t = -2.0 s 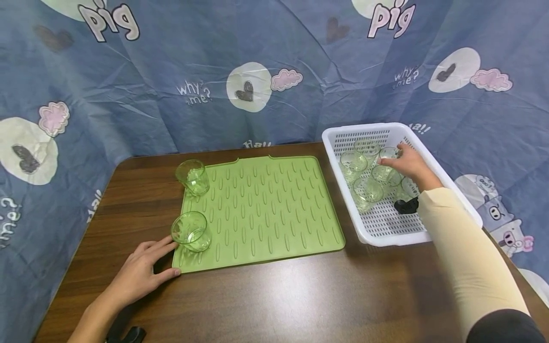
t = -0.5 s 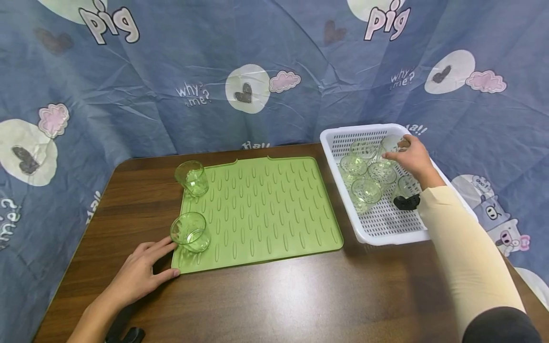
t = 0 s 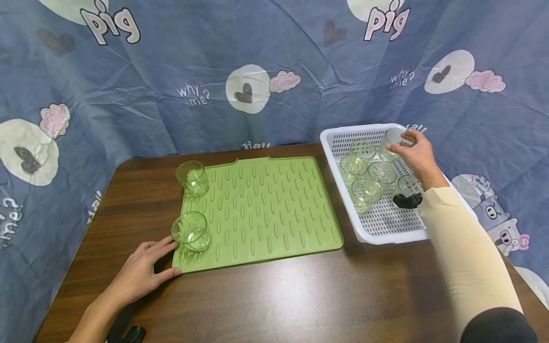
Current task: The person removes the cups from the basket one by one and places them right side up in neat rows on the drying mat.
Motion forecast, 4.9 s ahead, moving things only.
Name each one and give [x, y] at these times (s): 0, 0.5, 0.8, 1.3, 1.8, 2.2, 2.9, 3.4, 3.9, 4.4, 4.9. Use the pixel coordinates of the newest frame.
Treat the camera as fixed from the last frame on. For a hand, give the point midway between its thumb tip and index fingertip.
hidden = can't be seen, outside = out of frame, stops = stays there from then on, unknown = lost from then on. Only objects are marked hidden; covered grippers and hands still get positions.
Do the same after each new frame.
clear green glass cup: [394, 145] [395, 141] [391, 136] [367, 126] [334, 134] [313, 143] [267, 157] [245, 166] [232, 171] stops
right hand: [386, 137] [386, 133] [380, 126] [356, 117] [321, 128] [300, 139] [256, 152] [233, 159] [221, 163] stops

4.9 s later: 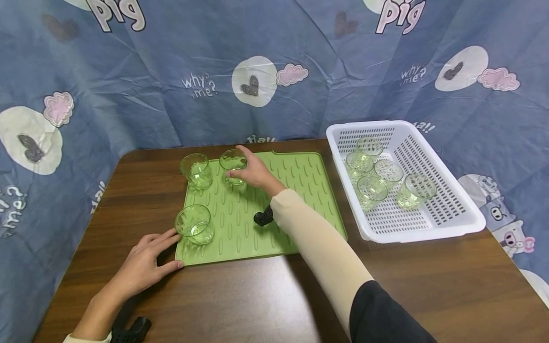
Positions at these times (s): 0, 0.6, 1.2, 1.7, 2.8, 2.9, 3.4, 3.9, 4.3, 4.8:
right hand: [223, 159] [226, 157] [250, 155] [285, 180] [361, 184] [361, 185] stops

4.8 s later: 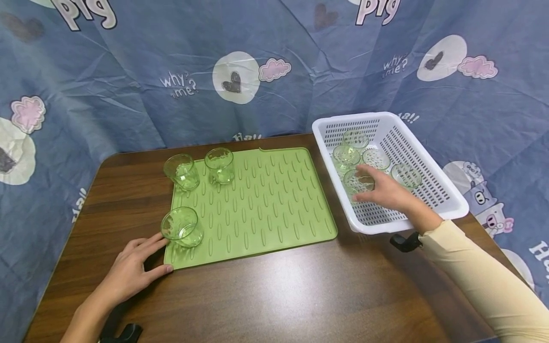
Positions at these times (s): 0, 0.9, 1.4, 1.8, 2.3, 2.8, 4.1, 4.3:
clear green glass cup: [359, 185] [367, 175] [373, 172] [372, 172] [335, 174] [288, 191] [233, 212] [229, 215]
right hand: [345, 182] [354, 170] [360, 169] [357, 170] [323, 171] [275, 187] [221, 207] [216, 210]

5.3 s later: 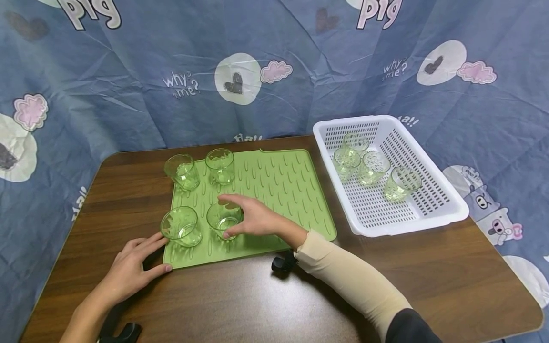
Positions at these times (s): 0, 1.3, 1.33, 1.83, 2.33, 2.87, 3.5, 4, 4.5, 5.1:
right hand: [213, 215] [215, 211] [217, 210] [265, 196] [336, 177] [399, 167] [391, 177] [391, 176] [389, 178] [395, 171]

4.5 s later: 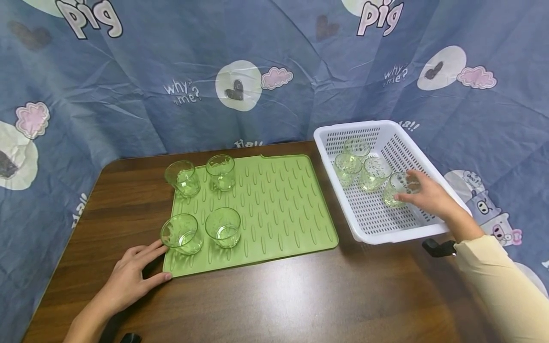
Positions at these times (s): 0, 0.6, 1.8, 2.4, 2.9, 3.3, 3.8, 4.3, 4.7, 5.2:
clear green glass cup: [401, 190] [408, 184] [402, 165] [369, 159] [325, 143] [292, 149] [272, 158] [268, 165] [265, 166] [263, 168]
right hand: [391, 183] [396, 176] [391, 159] [357, 152] [313, 137] [280, 142] [260, 149] [256, 158] [254, 159] [252, 160]

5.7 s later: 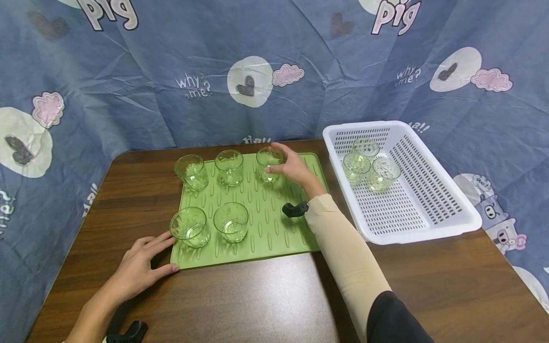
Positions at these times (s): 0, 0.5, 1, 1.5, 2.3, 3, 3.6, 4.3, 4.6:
right hand: [261, 156] [260, 156] [261, 155] [265, 136] [321, 138] [382, 140] [371, 160] [368, 169] [370, 168]

